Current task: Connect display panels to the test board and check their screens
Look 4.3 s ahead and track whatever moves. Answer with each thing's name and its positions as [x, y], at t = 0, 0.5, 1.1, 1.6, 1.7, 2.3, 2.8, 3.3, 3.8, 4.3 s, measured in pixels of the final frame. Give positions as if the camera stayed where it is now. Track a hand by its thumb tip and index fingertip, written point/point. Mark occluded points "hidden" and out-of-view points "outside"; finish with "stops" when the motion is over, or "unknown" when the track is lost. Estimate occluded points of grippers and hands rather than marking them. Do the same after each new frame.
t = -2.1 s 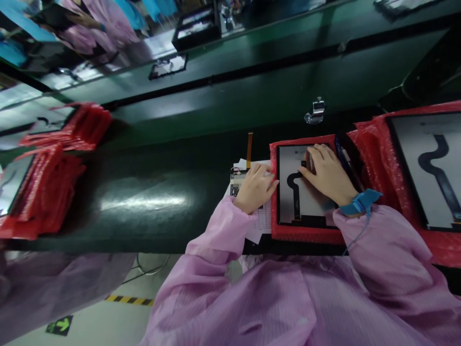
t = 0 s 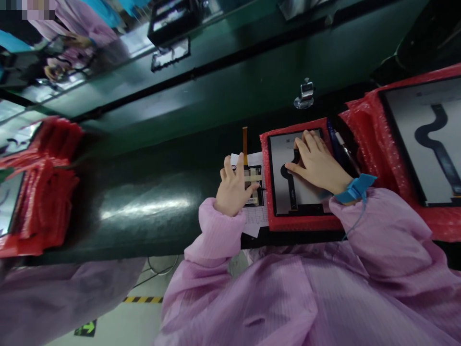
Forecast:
curved black flex cable: [285, 170] [285, 170] [283, 173] [280, 176] [282, 179] [285, 185] [286, 186] [289, 189] [284, 179] [283, 173]
orange ribbon cable: [245, 144] [243, 158] [234, 147] [248, 165] [250, 168] [256, 173] [258, 174] [262, 176] [250, 165] [250, 165]
left hand: [255, 184]/[241, 154] [249, 159]/[248, 157] [238, 142]/[249, 148] [261, 159]/[261, 165] [263, 163]/[264, 170] [266, 167]/[265, 175] [270, 170]/[266, 178] [273, 176]/[267, 179] [243, 171]/[247, 167] [263, 203]/[261, 189]
right hand: [286, 164]/[294, 139] [283, 176]/[286, 151] [283, 174]/[279, 147] [280, 161]/[273, 174] [273, 168]/[279, 180] [273, 173]/[271, 179] [271, 175]/[270, 180] [271, 183]/[273, 184] [274, 173]/[268, 160] [294, 148]/[286, 142]

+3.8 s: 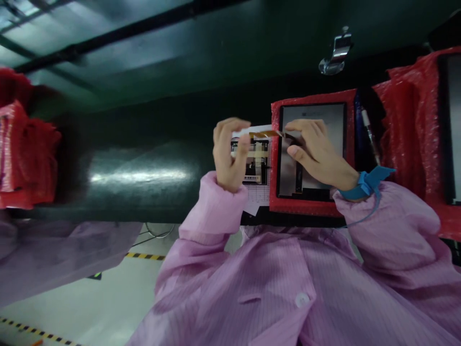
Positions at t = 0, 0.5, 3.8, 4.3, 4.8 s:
display panel with silver back: [312, 152] [312, 152] [252, 144] [263, 150] [295, 150]
curved black flex cable: [296, 158] [306, 156] stops
left hand: [251, 142]/[255, 139] [266, 182]/[265, 167] unknown
right hand: [287, 149]/[281, 134] [317, 120]/[306, 113] [261, 175]/[263, 141] [276, 202]/[306, 137] [275, 222]/[296, 154]

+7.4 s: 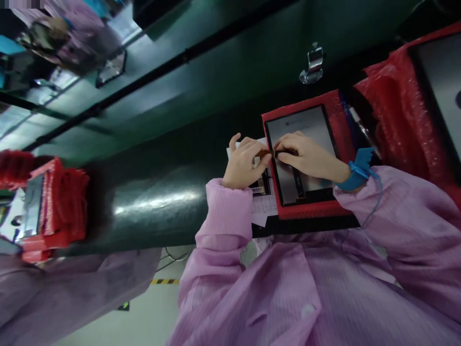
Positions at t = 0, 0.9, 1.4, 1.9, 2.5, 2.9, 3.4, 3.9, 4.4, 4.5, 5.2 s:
curved black flex cable: [290, 161] [294, 169] [294, 170] [287, 157] [291, 157] [290, 156] [293, 149] [331, 136] [305, 149] [300, 148] [313, 166]
orange ribbon cable: [264, 153] [265, 158] [264, 158] [230, 125] [247, 134] stops
left hand: [267, 154]/[267, 158] [269, 157]/[269, 164] [271, 153]/[268, 161] [231, 137]/[225, 122] [293, 174]/[301, 161] [292, 173]/[301, 155] [292, 183]/[297, 170] [300, 216]/[303, 196] [299, 217]/[302, 200] stops
right hand: [278, 154]/[275, 159] [274, 157]/[271, 162] [271, 158]/[271, 162] [295, 132]/[289, 132] [301, 196]/[300, 197] [302, 195]/[304, 195] [299, 175]/[313, 148] [336, 168]/[339, 147] [298, 183]/[300, 182] stops

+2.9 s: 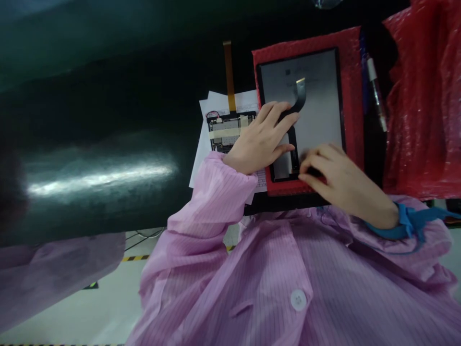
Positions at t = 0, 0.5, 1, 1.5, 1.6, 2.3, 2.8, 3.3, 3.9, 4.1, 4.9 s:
curved black flex cable: [287, 120] [293, 109] [341, 97] [314, 106] [306, 106] [317, 134] [313, 130] [311, 120] [311, 120] [311, 127] [287, 120]
left hand: [287, 143]/[301, 120] [290, 154]/[296, 138] [291, 192]/[299, 171] [290, 193]/[295, 175] [290, 193]/[296, 176] [289, 194]/[297, 175] [289, 193]/[295, 176] [289, 194]/[297, 174] [289, 194]/[297, 174] [289, 193]/[294, 175] [290, 193]/[295, 170]
right hand: [298, 169]/[298, 170] [296, 145]/[317, 111] [336, 140]/[345, 114] [296, 154]/[299, 154] [292, 155]/[295, 155] [292, 157]/[294, 157] [292, 158]/[293, 159] [293, 157]/[293, 155] [292, 156]/[293, 155] [293, 157]/[293, 156] [311, 153]/[297, 132]

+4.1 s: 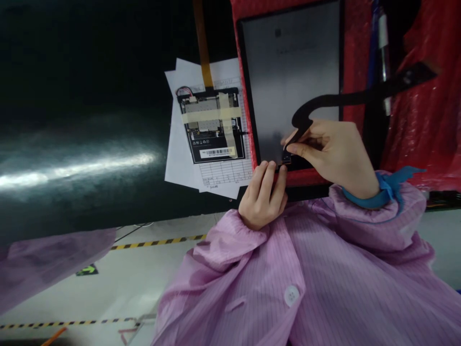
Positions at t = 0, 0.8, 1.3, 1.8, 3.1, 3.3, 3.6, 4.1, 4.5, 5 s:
curved black flex cable: [305, 109] [275, 100] [272, 100] [273, 99] [277, 100] [277, 100] [272, 101] [276, 103] [279, 114] [280, 124]
orange ribbon cable: [202, 42] [202, 42] [202, 42] [202, 42] [202, 42] [202, 42] [202, 42] [192, 16] outside [214, 62]
left hand: [278, 186]/[284, 167] [279, 186]/[285, 161] [277, 186]/[284, 163] [278, 186]/[284, 162] [285, 184]/[289, 160] [284, 177]/[288, 146] [205, 39]/[191, 30] [197, 2]/[196, 24] outside/[210, 22] [240, 53]/[238, 77]
right hand: [283, 146]/[283, 145] [304, 141]/[288, 116] [302, 155]/[278, 151] [302, 157]/[278, 155] [308, 155]/[282, 131] [313, 112]/[285, 82] [292, 60]/[293, 38] [274, 52]/[260, 69] [262, 81]/[273, 109] [263, 109]/[275, 120]

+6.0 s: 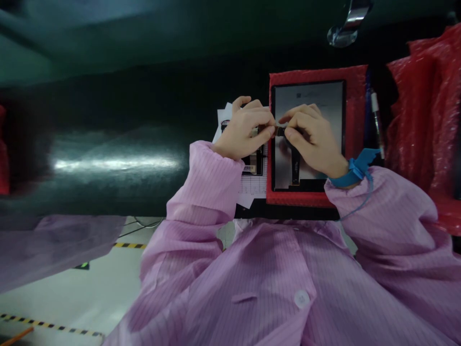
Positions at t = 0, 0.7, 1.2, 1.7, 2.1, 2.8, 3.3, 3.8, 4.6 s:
display panel with silver back: [308, 136] [308, 136] [308, 136] [308, 136] [308, 136] [308, 136] [307, 140] [309, 140] [248, 134]
curved black flex cable: [293, 152] [293, 151] [293, 151] [294, 153] [292, 139] [292, 135] [292, 135] [292, 135] hidden
orange ribbon cable: [264, 126] [263, 127] [264, 129] [266, 129] [261, 109] [261, 109] [261, 109] [261, 109] hidden
left hand: [276, 128]/[267, 135] [275, 130]/[266, 139] [283, 135]/[269, 138] [281, 131]/[272, 138] [250, 146]/[252, 137] [262, 172]/[263, 158] [263, 172]/[264, 157] [285, 187]/[293, 168] [227, 133]/[237, 74]
right hand: [281, 128]/[289, 141] [280, 129]/[284, 141] [282, 133]/[285, 142] [279, 135]/[283, 142] [299, 114]/[287, 121] [359, 112]/[347, 109] [345, 175]/[344, 163] [341, 174]/[346, 156] [257, 188]/[263, 147]

